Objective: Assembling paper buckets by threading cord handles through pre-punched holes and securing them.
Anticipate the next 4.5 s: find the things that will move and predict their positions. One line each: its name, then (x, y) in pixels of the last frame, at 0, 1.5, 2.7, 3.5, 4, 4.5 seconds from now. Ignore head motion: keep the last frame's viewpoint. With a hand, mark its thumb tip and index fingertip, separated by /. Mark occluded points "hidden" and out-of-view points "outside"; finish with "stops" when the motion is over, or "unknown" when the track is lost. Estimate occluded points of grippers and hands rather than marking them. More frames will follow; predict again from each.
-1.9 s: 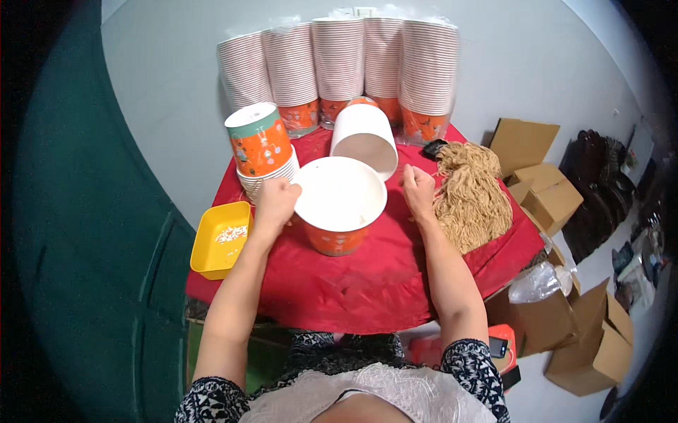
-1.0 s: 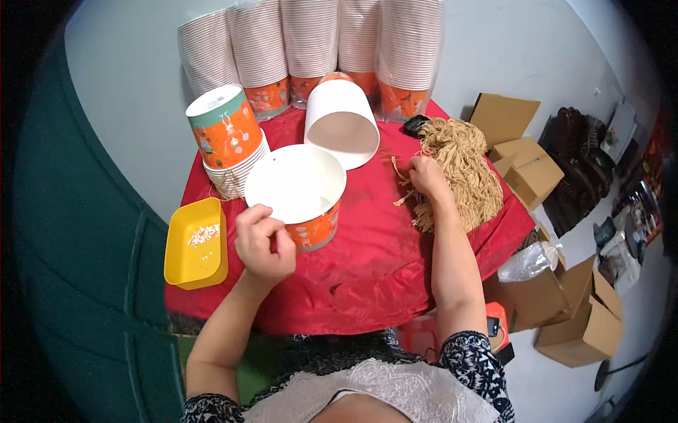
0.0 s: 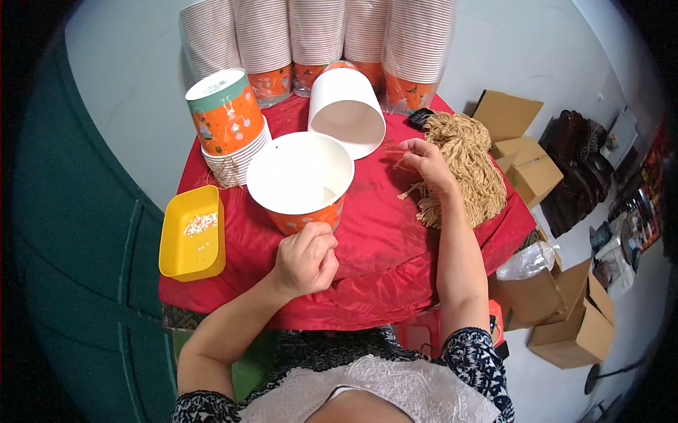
tan cord handle: hidden (410, 194) (398, 175) (382, 191) (370, 217) (361, 236)
left hand: (328, 247)/(332, 240) (327, 246)/(332, 240) (275, 206)/(267, 197) (334, 236)/(339, 231) (324, 232)/(335, 238) (321, 224)/(330, 233)
right hand: (404, 154)/(402, 150) (408, 186)/(405, 180) (359, 178)/(362, 176) (331, 205)/(318, 207) (312, 304)/(303, 282) (348, 208)/(336, 207)

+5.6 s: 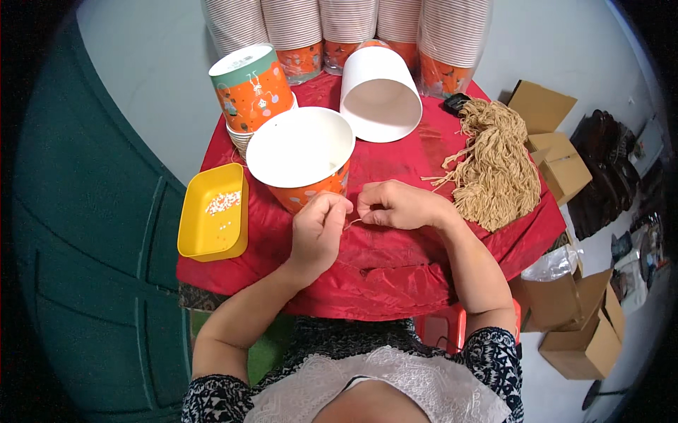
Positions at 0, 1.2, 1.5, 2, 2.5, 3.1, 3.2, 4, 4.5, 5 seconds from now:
orange patterned paper bucket: (302, 161) (302, 161) (302, 161) (302, 161) (302, 161) (302, 161) (302, 161) (301, 160) (296, 158) (290, 142)
tan cord handle: (376, 217) (375, 202) (375, 195) (399, 189) (399, 188) (401, 182) (399, 180) (396, 179) (407, 174) (393, 167)
left hand: (340, 205)/(346, 212) (341, 205)/(340, 207) (330, 195)/(328, 198) (268, 158)/(265, 163) (262, 162)/(260, 167) (283, 149)/(285, 145) (295, 154)/(305, 140) (319, 169)/(319, 176) (313, 166)/(306, 174) (314, 178)/(311, 178)
right hand: (369, 220)/(368, 218) (357, 202)/(361, 207) (357, 194)/(363, 202) (357, 198)/(364, 203) (349, 194)/(357, 200) (344, 183)/(351, 188) (341, 181)/(348, 186) (335, 182)/(344, 182) (340, 179)/(341, 158) (334, 178)/(342, 174)

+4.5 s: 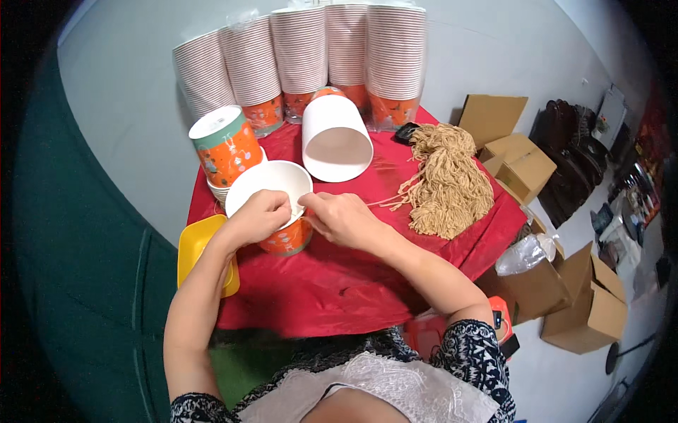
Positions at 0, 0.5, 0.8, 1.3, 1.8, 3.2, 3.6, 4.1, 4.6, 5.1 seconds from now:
orange patterned paper bucket: (271, 205) (265, 192) (284, 204) (288, 212) (288, 214) (292, 211) (291, 212) (290, 212) (287, 214) (293, 211)
tan cord handle: (366, 205) (353, 201) (365, 218) (370, 217) (362, 238) (360, 275) (358, 274) stops
left hand: (286, 210)/(282, 218) (288, 220)/(286, 220) (307, 240)/(302, 240) (321, 234)/(322, 244) (324, 247)/(324, 244) stops
right hand: (310, 218)/(308, 200) (305, 218)/(311, 213) (317, 237)/(322, 232) (332, 240)/(333, 232) (340, 249)/(340, 247) (333, 238)/(335, 234) (332, 240)/(330, 234) (329, 240)/(331, 239) (329, 238)/(329, 236) (329, 234)/(328, 230)

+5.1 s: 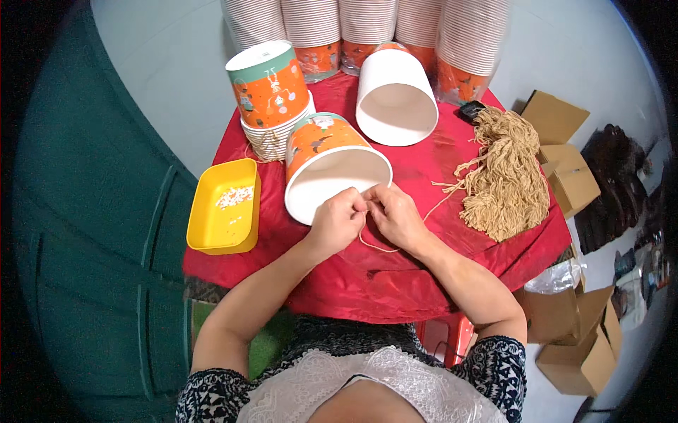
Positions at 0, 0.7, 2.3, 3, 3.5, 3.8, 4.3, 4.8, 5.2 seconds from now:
tan cord handle: (390, 251) (392, 251) (395, 248) (388, 240) (377, 230) (377, 226) (378, 235) (383, 238) (384, 239)
left hand: (360, 211)/(358, 210) (362, 211)/(365, 205) (363, 208)/(357, 204) (355, 203)/(352, 204) (348, 201)/(345, 202) (362, 208)/(359, 212) (359, 210)/(357, 211) (359, 215)/(361, 211) (357, 211)/(355, 211)
right hand: (370, 202)/(369, 199) (373, 203)/(371, 196) (373, 208)/(373, 204) (370, 211)/(371, 208) (376, 218)/(374, 215) (375, 220)/(374, 217) (373, 217)/(374, 215) (371, 213)/(369, 211) (369, 211)/(373, 212)

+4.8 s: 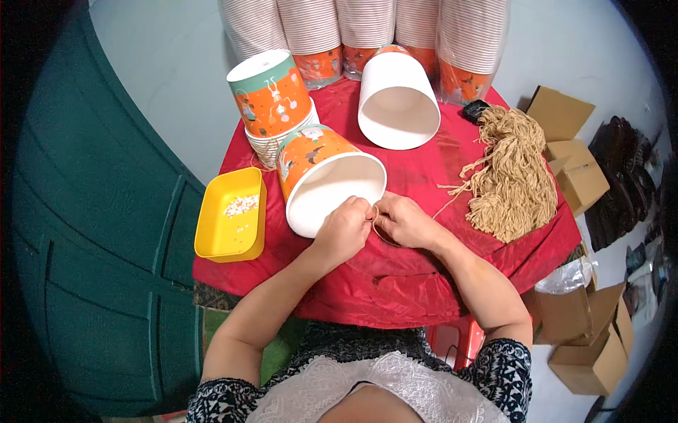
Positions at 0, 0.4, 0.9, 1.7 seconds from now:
tan cord handle: (389, 242) (389, 244) (395, 245) (387, 228)
right hand: (375, 218)/(374, 216) (373, 215)/(378, 217) (385, 203)/(389, 200) (380, 206)/(378, 202)

